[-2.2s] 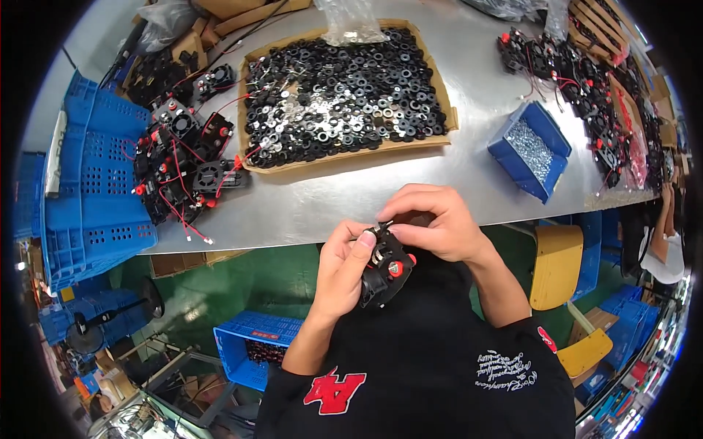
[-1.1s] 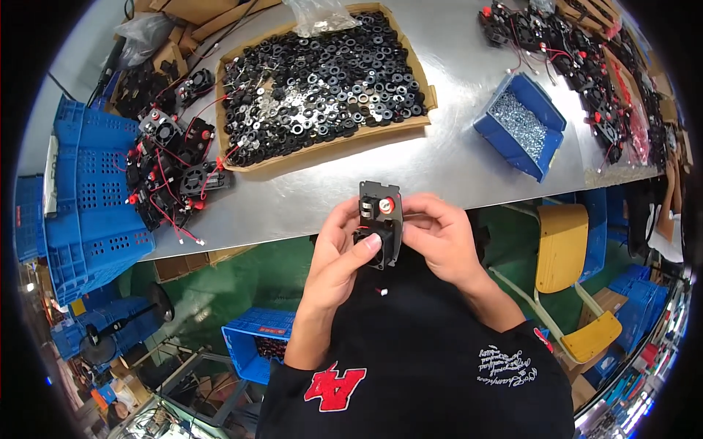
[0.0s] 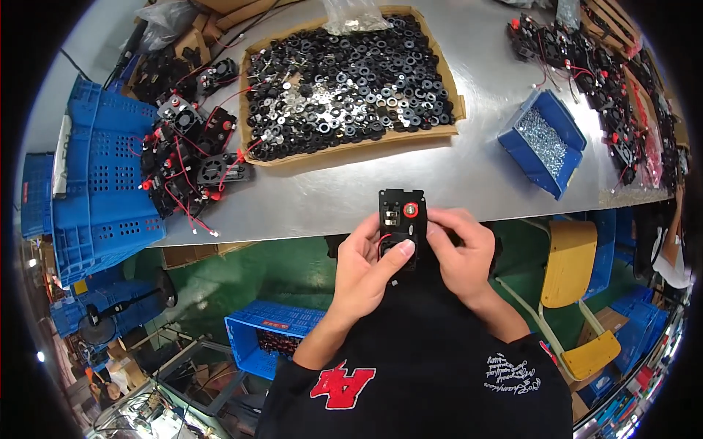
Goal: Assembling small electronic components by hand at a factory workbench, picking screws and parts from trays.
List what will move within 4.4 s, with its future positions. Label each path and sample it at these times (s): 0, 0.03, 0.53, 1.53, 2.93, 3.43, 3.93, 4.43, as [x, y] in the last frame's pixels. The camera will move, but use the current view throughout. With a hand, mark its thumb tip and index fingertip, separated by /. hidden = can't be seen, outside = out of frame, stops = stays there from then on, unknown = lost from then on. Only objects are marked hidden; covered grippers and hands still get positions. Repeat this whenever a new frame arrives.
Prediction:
black fan assembly with red knob: [402, 227] [397, 226] [359, 233] [375, 218] [370, 210] [414, 194] [429, 197] [422, 210]
small silver washer: hidden hidden hidden [397, 207] [395, 161] [430, 194] [443, 198] [432, 211]
left hand: [412, 244]/[407, 210] [408, 244]/[403, 209] [364, 243]/[365, 211] [390, 230]/[378, 203] [383, 221]/[378, 199] [433, 209]/[415, 177] [447, 213]/[430, 182] [435, 222]/[428, 200]
right hand: [432, 222]/[429, 208] [431, 220]/[428, 205] [343, 98]/[340, 97] [406, 207]/[402, 199] [404, 157]/[392, 150] [440, 198]/[435, 188] [452, 199]/[449, 191] [544, 140]/[544, 133]

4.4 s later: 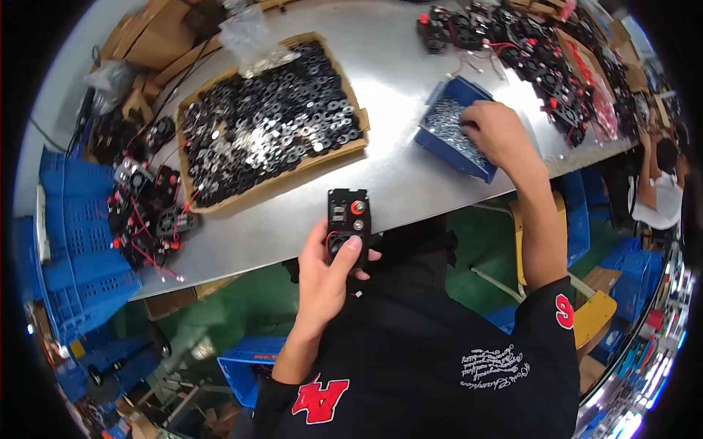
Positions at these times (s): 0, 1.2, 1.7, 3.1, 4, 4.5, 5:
black fan assembly with red knob: [348, 226] [354, 236] [357, 231] [357, 212] [341, 204] [348, 204] [348, 203]
small silver washer: [358, 225] [367, 235] hidden hidden [352, 202] [356, 204] [360, 206]
small silver nut: hidden [368, 235] [374, 223] [370, 206] [354, 199] hidden hidden
left hand: [359, 235]/[355, 215] [367, 254]/[339, 222] [370, 244]/[338, 211] [368, 225]/[343, 191] [356, 212]/[344, 189] [360, 215]/[351, 192] [360, 214]/[352, 191]
right hand: [472, 127]/[472, 121] [378, 241]/[371, 232] [381, 229]/[379, 216] [375, 209]/[372, 200] [369, 203]/[361, 191] [375, 209]/[362, 198] [381, 220]/[364, 199]

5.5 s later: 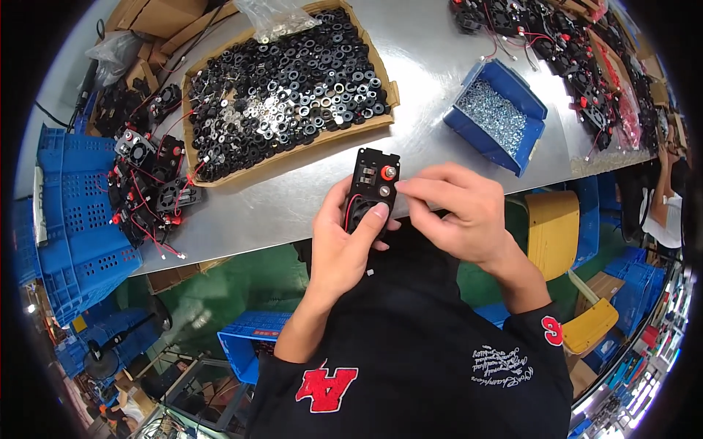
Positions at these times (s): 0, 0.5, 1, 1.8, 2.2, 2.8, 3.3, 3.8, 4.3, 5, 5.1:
black fan assembly with red knob: [371, 189] [378, 192] [374, 190] [363, 187] [359, 188] [348, 197] [333, 184] [336, 164] [344, 164] [359, 164] [363, 162]
small silver washer: [384, 191] hidden hidden [375, 186] [368, 191] [363, 199] [362, 187] hidden hidden hidden hidden
small silver nut: hidden [393, 190] hidden hidden hidden hidden [401, 183] [379, 170] stops
left hand: [389, 205]/[375, 177] [390, 205]/[360, 169] [386, 205]/[359, 168] [379, 199]/[359, 171] [373, 202]/[352, 177] [369, 213]/[344, 189] [363, 205]/[340, 170] [375, 186]/[340, 148] [377, 182]/[343, 150] [377, 182]/[349, 146] [378, 182]/[350, 145]
right hand: [417, 201]/[405, 186] [406, 194]/[401, 182] [405, 192]/[393, 184] [422, 164]/[418, 154] [425, 158]/[420, 150] [423, 160]/[424, 152] [414, 184]/[406, 176] [385, 174]/[384, 164] [386, 166]/[383, 161] [387, 180]/[389, 159] [389, 179]/[391, 158]

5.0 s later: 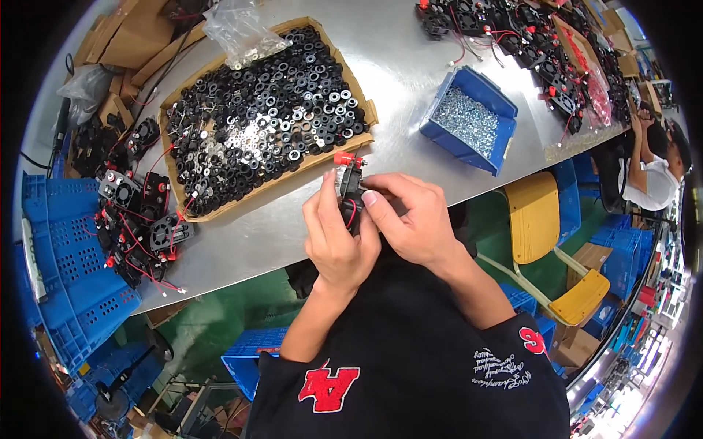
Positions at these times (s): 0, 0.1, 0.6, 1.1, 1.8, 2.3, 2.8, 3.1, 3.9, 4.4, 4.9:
black fan assembly with red knob: [350, 192] [352, 191] [349, 205] [335, 236] [334, 252] [124, 215] [125, 188] [123, 203] stops
black fan assembly with red knob: hidden hidden hidden hidden hidden hidden [565, 93] [606, 106] [290, 254] [201, 289] [251, 299]
small silver nut: [364, 190] [366, 189] [353, 211] [339, 234] hidden hidden hidden hidden hidden hidden hidden
left hand: [363, 199]/[334, 170] [364, 199]/[335, 169] [362, 211]/[333, 185] [336, 253]/[333, 220] [308, 267]/[337, 238] [115, 225]/[110, 228] [132, 159]/[113, 178] [187, 226]/[174, 225] [305, 263]/[266, 228] [194, 296]/[195, 257] [219, 285]/[243, 276]
right hand: [373, 197]/[372, 176] [375, 196]/[374, 176] [376, 212]/[370, 192] [395, 243]/[376, 234] [389, 247]/[388, 238] [446, 181]/[451, 176] [562, 89]/[571, 79] [601, 99]/[598, 96] [292, 234]/[281, 211] [253, 135]/[253, 127] [225, 118]/[224, 106]

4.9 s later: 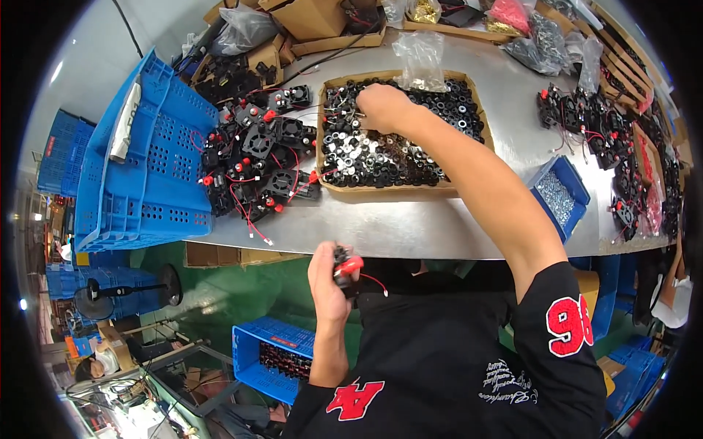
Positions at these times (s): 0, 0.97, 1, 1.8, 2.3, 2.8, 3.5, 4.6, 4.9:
black fan assembly with red knob: [345, 271] [382, 284] [381, 284] [388, 283] [391, 284] [388, 283] [388, 283] stops
left hand: [323, 247]/[346, 249] [380, 253]/[398, 260] [381, 253]/[398, 260] [386, 258]/[405, 260] [387, 254]/[408, 258] [382, 252]/[404, 257] [380, 254]/[403, 257] [385, 253]/[409, 257] [386, 251]/[407, 256]
right hand: [372, 121]/[373, 111] [444, 142]/[441, 133] [443, 142]/[441, 134] [451, 144]/[449, 138] [467, 135]/[466, 127] [464, 149]/[460, 136] [465, 155]/[462, 146] [467, 154]/[463, 147] [473, 150]/[465, 143]

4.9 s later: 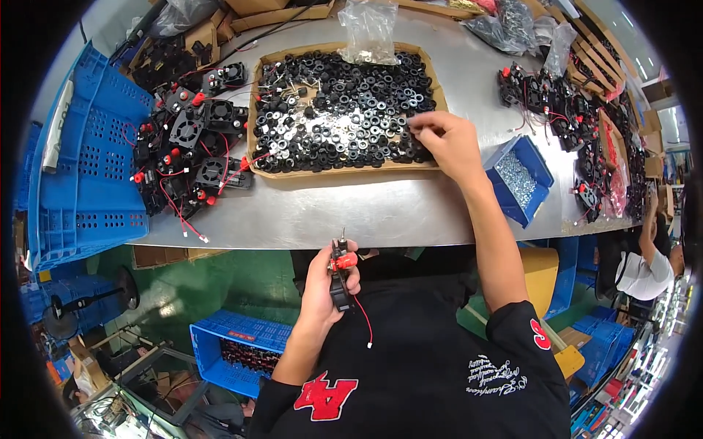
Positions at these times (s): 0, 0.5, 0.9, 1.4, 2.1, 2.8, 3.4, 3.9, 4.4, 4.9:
black fan assembly with red knob: [341, 274] [351, 275] [353, 273] [347, 274] [362, 275] [378, 268] [402, 241] [402, 242] [404, 238] [366, 242]
screw with black knob head: [343, 240] [352, 235] [354, 233] [348, 236] [366, 230] [382, 221] [410, 240] [408, 244] [412, 238] [391, 238]
black ring washer: hidden [411, 135] [437, 138] [425, 140] [409, 143] [384, 221] hidden hidden hidden hidden
left hand: [330, 240]/[354, 244] [338, 236]/[363, 239] [343, 234]/[367, 237] [337, 234]/[358, 237] [355, 232]/[374, 232] [373, 225]/[386, 234] [406, 256]/[408, 217] [408, 256]/[411, 226] [412, 257]/[412, 228] [371, 257]/[376, 227]
right hand: [425, 127]/[416, 119] [424, 139]/[415, 129] [445, 143]/[439, 134] [425, 144]/[418, 128] [412, 158]/[410, 150] [388, 223]/[373, 217] [430, 245]/[421, 225] [421, 245]/[417, 222] [427, 242]/[436, 211] [411, 150]/[407, 137]

